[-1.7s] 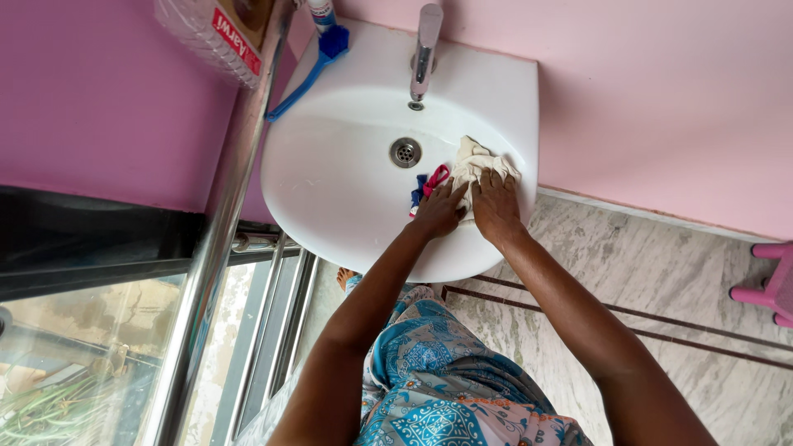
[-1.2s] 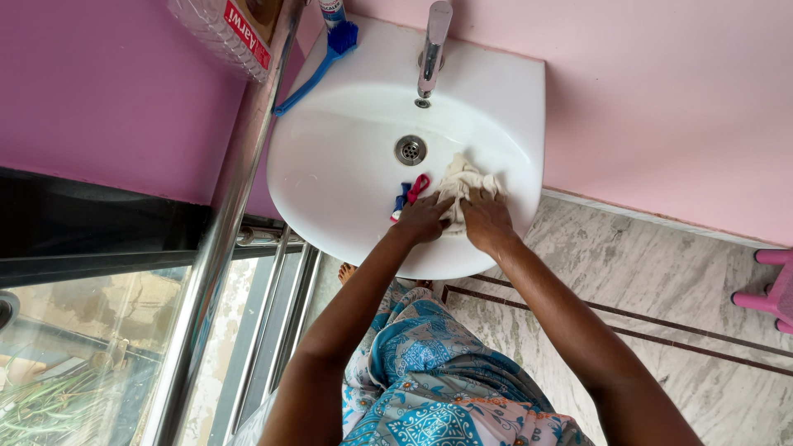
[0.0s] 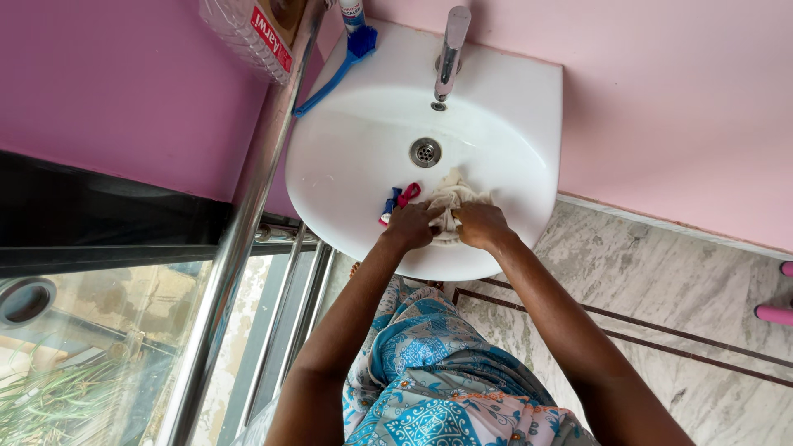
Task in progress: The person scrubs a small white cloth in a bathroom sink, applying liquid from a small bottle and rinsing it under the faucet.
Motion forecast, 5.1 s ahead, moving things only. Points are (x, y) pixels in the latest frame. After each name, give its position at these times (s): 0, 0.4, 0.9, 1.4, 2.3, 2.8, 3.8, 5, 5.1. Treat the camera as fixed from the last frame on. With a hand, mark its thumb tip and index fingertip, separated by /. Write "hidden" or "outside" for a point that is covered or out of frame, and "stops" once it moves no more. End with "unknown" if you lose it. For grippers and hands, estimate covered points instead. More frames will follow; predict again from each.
white cloth with red and blue trim: (446, 209) (437, 208) (433, 187) (405, 206) (393, 202) (381, 185) (397, 195) (439, 155) (446, 158)
left hand: (438, 231)/(444, 208) (433, 228)/(437, 204) (428, 212)/(431, 187) (395, 223)/(407, 203) (385, 222)/(390, 204) (374, 196)/(378, 186) (384, 216)/(396, 199) (417, 188)/(435, 156) (425, 191)/(442, 159)
right hand: (464, 230)/(458, 216) (454, 227)/(447, 214) (448, 211)/(441, 194) (421, 227)/(420, 216) (405, 222)/(406, 210) (387, 205)/(390, 199) (409, 216)/(410, 211) (448, 185)/(447, 158) (455, 187)/(454, 161)

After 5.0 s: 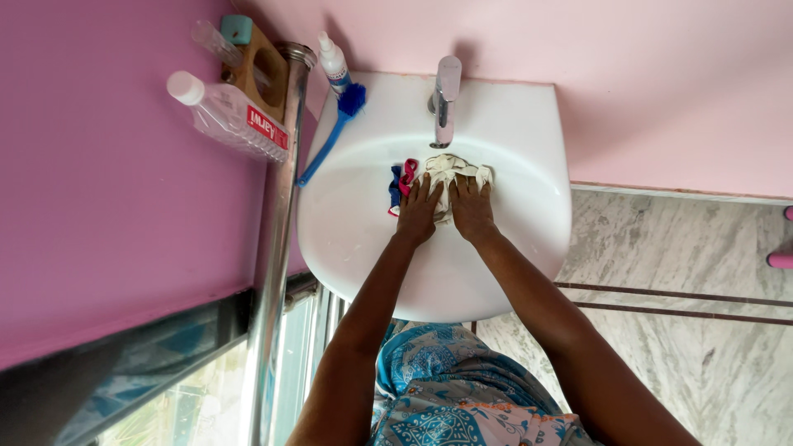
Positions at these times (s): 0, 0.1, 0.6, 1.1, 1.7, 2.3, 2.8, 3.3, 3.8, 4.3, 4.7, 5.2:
white cloth with red and blue trim: (445, 181) (452, 181) (469, 185) (468, 217) (445, 253) (440, 253) (466, 226) (457, 201) (435, 243) (409, 215) (407, 193) (405, 211)
left hand: (428, 216)/(441, 182) (437, 217)/(449, 183) (466, 219)/(467, 190) (463, 247)/(466, 220) (431, 275)/(440, 253) (423, 273)/(436, 252) (453, 248)/(463, 225) (449, 227)/(456, 204) (427, 259)/(432, 246) (409, 242)/(403, 217) (405, 226)/(403, 198) (406, 240)/(400, 224)
right hand: (459, 208)/(453, 182) (466, 209)/(460, 183) (482, 211)/(478, 187) (483, 239)/(482, 225) (463, 268)/(469, 264) (461, 271)/(457, 256) (488, 242)/(486, 239) (480, 223)/(469, 209) (457, 263)/(452, 252) (423, 242)/(414, 218) (428, 224)/(414, 198) (420, 244)/(416, 226)

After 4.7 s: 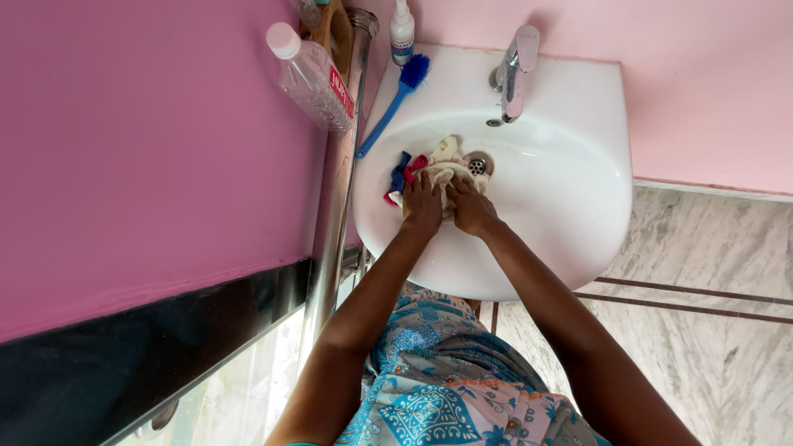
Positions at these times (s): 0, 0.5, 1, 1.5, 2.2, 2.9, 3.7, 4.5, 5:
white cloth with red and blue trim: (440, 177) (436, 195) (448, 166) (462, 157) (508, 170) (558, 199) (584, 148) (573, 97) (573, 96)
left hand: (435, 210)/(435, 182) (435, 224)/(430, 208) (443, 200)/(440, 170) (455, 202)/(457, 156) (504, 216)/(506, 175) (557, 242)/(554, 203) (563, 189)/(580, 153) (563, 126)/(572, 91) (560, 126)/(569, 89)
right hand: (458, 211)/(446, 183) (449, 229)/(446, 211) (464, 201)/(452, 172) (480, 188)/(470, 159) (521, 205)/(517, 174) (574, 225)/(575, 195) (592, 187)/(600, 157) (579, 130)/(592, 96) (574, 130)/(590, 94)

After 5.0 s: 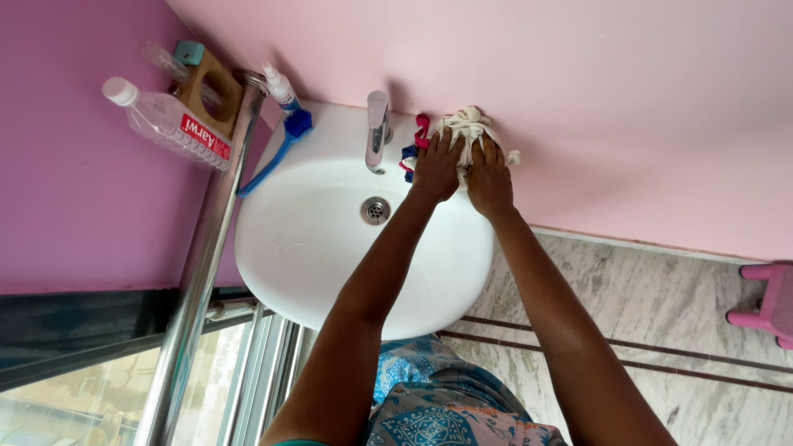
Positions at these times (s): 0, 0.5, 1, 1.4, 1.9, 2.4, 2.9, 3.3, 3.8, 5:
white cloth with red and blue trim: (463, 142) (463, 158) (468, 189) (461, 233) (432, 264) (380, 283) (336, 254) (346, 256) (361, 260) (360, 213)
left hand: (456, 170)/(461, 136) (450, 186)/(460, 153) (452, 219)/(467, 186) (442, 257)/(459, 234) (417, 280)/(432, 270) (368, 310)/(374, 292) (323, 274)/(332, 256) (339, 274)/(344, 258) (353, 275)/(362, 258) (359, 244)/(358, 213)
right hand: (467, 173)/(477, 141) (469, 188)/(476, 158) (478, 222)/(480, 192) (471, 262)/(467, 236) (439, 287)/(438, 267) (389, 313)/(390, 288) (349, 276)/(345, 254) (362, 279)/(358, 260) (377, 278)/(373, 261) (377, 237)/(367, 214)

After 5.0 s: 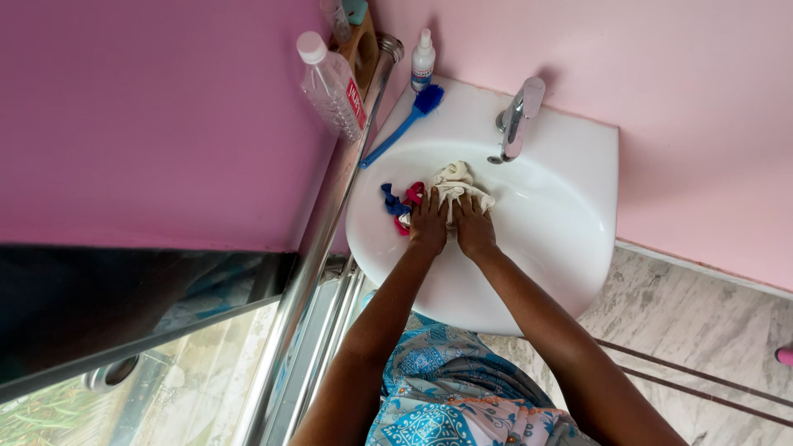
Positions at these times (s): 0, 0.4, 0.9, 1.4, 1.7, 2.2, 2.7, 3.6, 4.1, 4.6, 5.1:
white cloth with red and blue trim: (447, 197) (448, 191) (465, 220) (467, 164) (473, 148) (487, 131) (489, 144) (546, 149) (566, 147) (581, 162) (585, 195)
left hand: (440, 227)/(444, 197) (440, 218)/(446, 189) (449, 244)/(462, 225) (444, 181)/(461, 153) (460, 164)/(467, 130) (483, 128)/(490, 99) (480, 141)/(485, 113) (546, 177)/(536, 138) (565, 164)/(559, 132) (576, 182)/(581, 146) (575, 212)/(585, 179)
right hand: (462, 224)/(456, 199) (467, 217)/(458, 193) (479, 249)/(473, 230) (485, 190)/(485, 163) (489, 177)/(487, 145) (499, 184)/(495, 149) (503, 184)/(503, 155) (558, 167)/(573, 143) (574, 163)/(596, 138) (587, 182)/(612, 161) (588, 216)/(604, 201)

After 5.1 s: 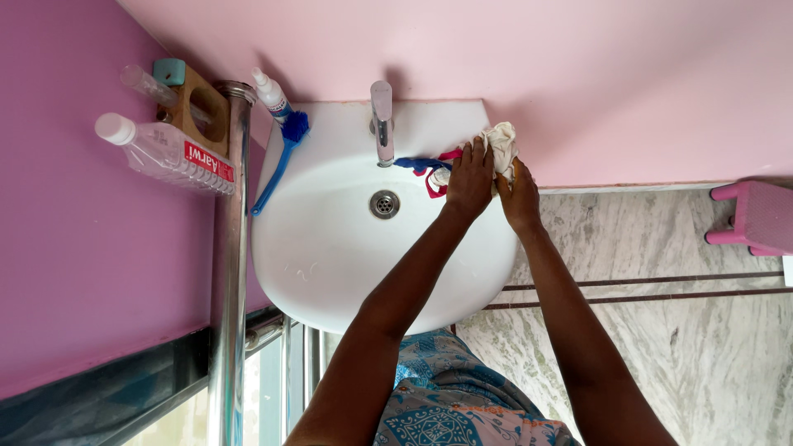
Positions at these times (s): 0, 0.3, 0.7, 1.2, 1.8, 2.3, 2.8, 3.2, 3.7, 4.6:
white cloth with red and blue trim: (491, 157) (501, 179) (501, 212) (460, 241) (370, 246) (398, 234) (390, 235) (354, 213) (374, 196) (426, 215)
left hand: (489, 176)/(486, 143) (495, 195)/(495, 166) (491, 235)/(495, 204) (462, 267)/(451, 247) (379, 265)/(363, 251) (391, 244)/(388, 231) (386, 255)/(379, 233) (364, 243)/(345, 214) (376, 219)/(365, 191) (422, 244)/(420, 213)
right hand: (499, 176)/(508, 158) (506, 198)/(516, 180) (505, 230)/(525, 205) (469, 259)/(476, 233) (384, 264)/(390, 252) (407, 254)/(416, 238) (408, 257)/(406, 233) (381, 237)/(370, 211) (400, 210)/(391, 188) (448, 238)/(445, 210)

